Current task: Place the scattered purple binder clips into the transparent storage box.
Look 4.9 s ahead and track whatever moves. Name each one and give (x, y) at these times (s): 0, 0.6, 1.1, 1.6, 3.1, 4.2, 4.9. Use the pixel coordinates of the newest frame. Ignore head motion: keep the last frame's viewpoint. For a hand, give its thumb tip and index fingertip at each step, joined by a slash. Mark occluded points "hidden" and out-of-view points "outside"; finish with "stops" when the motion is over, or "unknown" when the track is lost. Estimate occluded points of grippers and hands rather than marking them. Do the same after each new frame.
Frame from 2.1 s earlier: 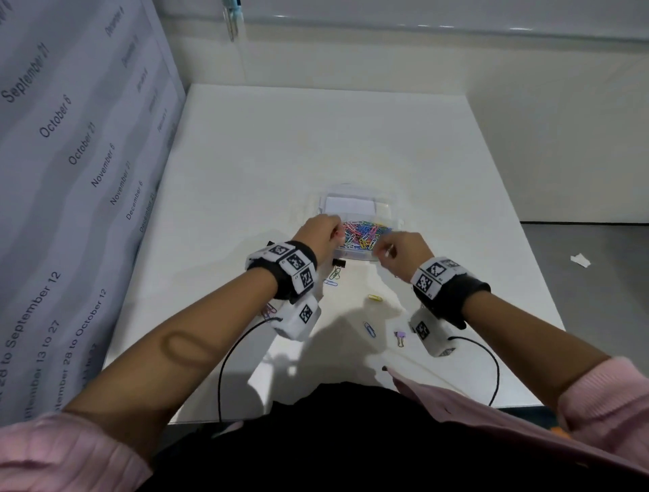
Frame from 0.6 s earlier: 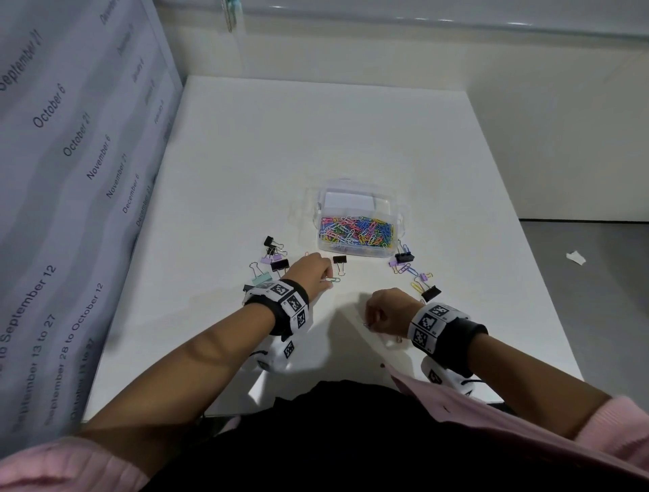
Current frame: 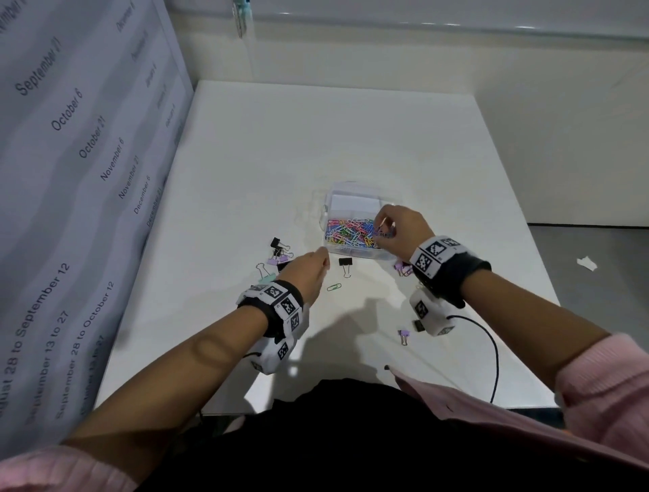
large black binder clip: (284, 266) (284, 266) (284, 266) (284, 266) (284, 266) (284, 266) (299, 264)
left hand: (324, 267)/(324, 270) (318, 263)/(315, 257) (334, 256)/(341, 261) (345, 238)/(353, 234) (380, 308)/(389, 303) (374, 306)/(377, 303) (336, 233)/(349, 226)
right hand: (379, 240)/(377, 233) (341, 300)/(342, 296) (379, 242)/(377, 241) (407, 276)/(412, 262) (423, 296)/(415, 290) (418, 309)/(417, 305) (396, 239)/(394, 232)

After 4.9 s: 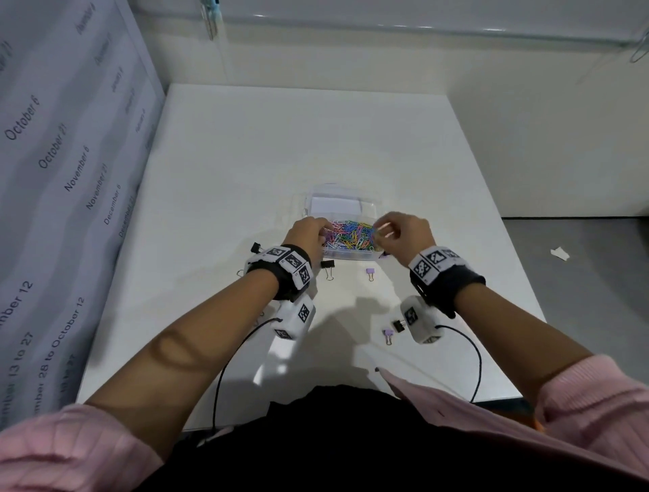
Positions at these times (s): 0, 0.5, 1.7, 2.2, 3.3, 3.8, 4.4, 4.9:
large black binder clip: (390, 251) (389, 252) (375, 294) stops
large black binder clip: (426, 277) (426, 277) (426, 277) (426, 277) (426, 277) (413, 284) (397, 292) hidden
mint green binder clip: hidden hidden (253, 286) (247, 275) (254, 266) stops
purple binder clip: (370, 272) (370, 272) (370, 272) (370, 272) (370, 272) (370, 272) (370, 272) (343, 298)
bunch of colored paper clips: (253, 312) (253, 312) (253, 312) (253, 312) (260, 306) (270, 305) (283, 307) (280, 305)
left hand: (317, 236)/(330, 229) (286, 239)/(294, 218) (269, 300)/(255, 256) (242, 283)/(245, 264) (265, 316)/(262, 296) (268, 320)/(272, 290) (283, 310)/(287, 299) (277, 303)/(279, 302)
right hand: (377, 239)/(375, 232) (391, 263)/(386, 252) (388, 280)/(385, 280) (383, 260)/(376, 261) (339, 307)/(337, 293) (407, 278)/(406, 269) (392, 305)/(390, 283) (343, 292)/(337, 288)

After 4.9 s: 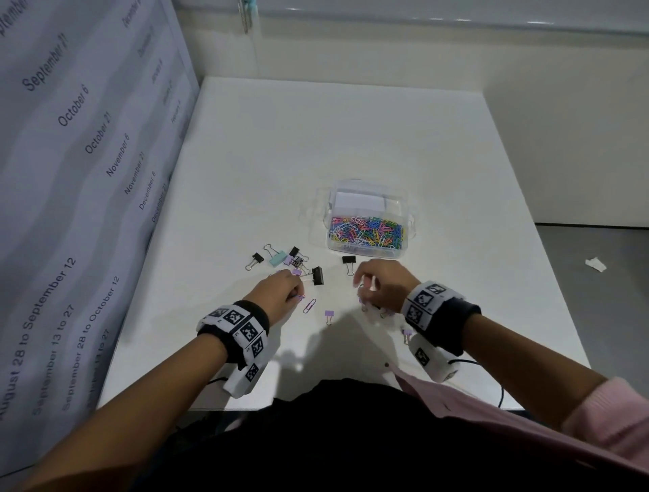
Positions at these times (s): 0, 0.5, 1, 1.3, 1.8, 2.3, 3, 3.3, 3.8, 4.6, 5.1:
large black binder clip: (317, 276) (317, 276) (317, 276) (317, 276) (317, 276) (317, 276) (346, 279) hidden hidden hidden hidden
large black binder clip: (397, 291) (397, 291) (397, 291) (397, 291) (397, 291) (397, 291) (340, 315) (334, 329) (334, 329) (334, 329) hidden
large black binder clip: hidden hidden hidden hidden (409, 295) (409, 295) (358, 304) (364, 315) (366, 322) (356, 321) (370, 308)
small black binder clip: (257, 259) (257, 259) (257, 259) (257, 259) (257, 259) (257, 259) (257, 259) (257, 259) (257, 259) (319, 263) (325, 257)
small black binder clip: (294, 252) (294, 252) (294, 252) (294, 252) (293, 248) (292, 244) (321, 288) (318, 293) (318, 293) (318, 293) (329, 292)
mint green binder clip: (277, 258) (277, 258) (277, 258) (277, 258) hidden hidden (334, 267) (332, 269) (332, 269) (332, 269) (334, 276)
bunch of colored paper clips: (300, 297) (290, 292) (281, 287) (294, 284) (350, 228) hidden hidden hidden hidden hidden hidden
left hand: (297, 294)/(300, 293) (271, 283)/(276, 284) (279, 289)/(280, 288) (293, 286)/(296, 286) (346, 230)/(354, 227) (288, 247)/(292, 235) (320, 302)/(328, 265) (318, 296)/(320, 259) (326, 287)/(330, 252) (318, 321)/(317, 260) (332, 305)/(334, 270)
right hand: (363, 288)/(358, 283) (309, 305)/(297, 284) (297, 299)/(291, 297) (329, 301)/(327, 292) (387, 224)/(386, 221) (412, 264)/(413, 262) (352, 301)/(351, 279) (356, 299)/(356, 291) (409, 335)/(411, 294) (350, 344)/(338, 292) (370, 319)/(365, 308)

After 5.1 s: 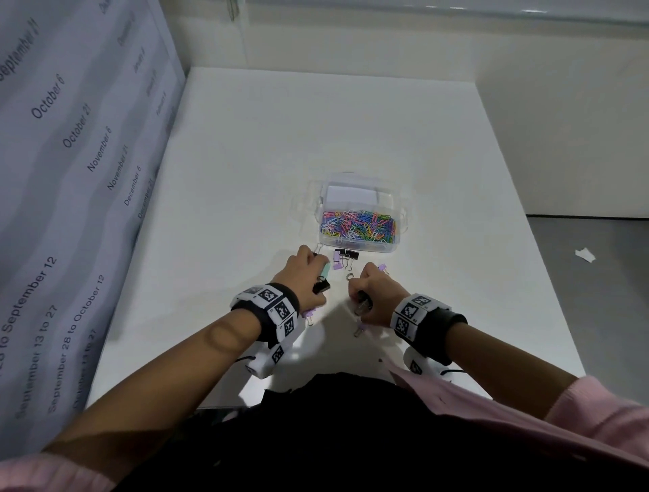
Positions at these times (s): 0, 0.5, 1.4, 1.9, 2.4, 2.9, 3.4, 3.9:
transparent storage box: (359, 218) (359, 218) (355, 228) (358, 243) (357, 236) stops
black binder clip: (352, 255) (352, 255) (352, 255) (352, 255) (352, 255) (352, 255) (352, 255) (343, 299)
large black binder clip: (362, 302) (374, 276) hidden hidden hidden hidden hidden hidden
mint green binder clip: (324, 272) (318, 274) (307, 277) (329, 219) (343, 215) stops
purple binder clip: (308, 315) (308, 315) (308, 315) (308, 315) (308, 315) (308, 315) (308, 315) (321, 307)
left hand: (324, 300)/(325, 265) (315, 295)/(317, 277) (310, 292)/(317, 282) (334, 230)/(338, 219) (316, 234)/(331, 215) (310, 288)/(314, 255) (286, 329)/(293, 268) (332, 327)/(326, 287)
right hand: (362, 314)/(357, 303) (374, 287)/(372, 283) (378, 221)/(364, 217) (378, 242)/(368, 229) (392, 275)/(383, 276) (373, 290)/(360, 280) (371, 331)/(368, 273) (345, 329)/(337, 289)

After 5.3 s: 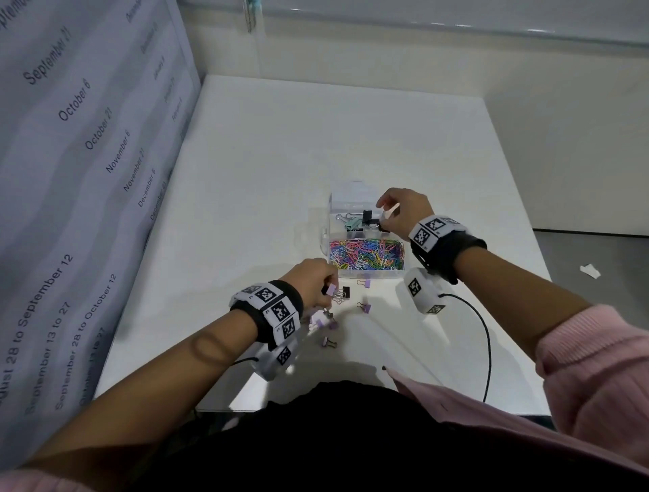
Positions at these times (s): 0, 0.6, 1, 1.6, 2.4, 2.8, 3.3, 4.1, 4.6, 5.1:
bunch of purple binder clips: hidden hidden (328, 335) (340, 328) (345, 309) (356, 309) (369, 271) (392, 206) hidden hidden
small black binder clip: (346, 292) (346, 292) (346, 292) (338, 306) (319, 302) (320, 307) (317, 291) (312, 271) (312, 270) hidden
left hand: (329, 301)/(332, 288) (353, 221)/(355, 209) (332, 252)/(334, 242) (330, 327)/(333, 296) (310, 307)/(311, 286) (309, 308)/(314, 299) (302, 306)/(307, 292) (302, 300)/(304, 298) (297, 297)/(296, 296) (291, 302)/(296, 300)
right hand: (384, 220)/(379, 210) (367, 326)/(359, 288) (360, 331)/(351, 303) (338, 342)/(336, 294) (342, 315)/(337, 314) (353, 323)/(354, 320) (368, 317)/(370, 315) (391, 211)/(383, 207) (368, 218)/(356, 219) (317, 269)/(311, 269)

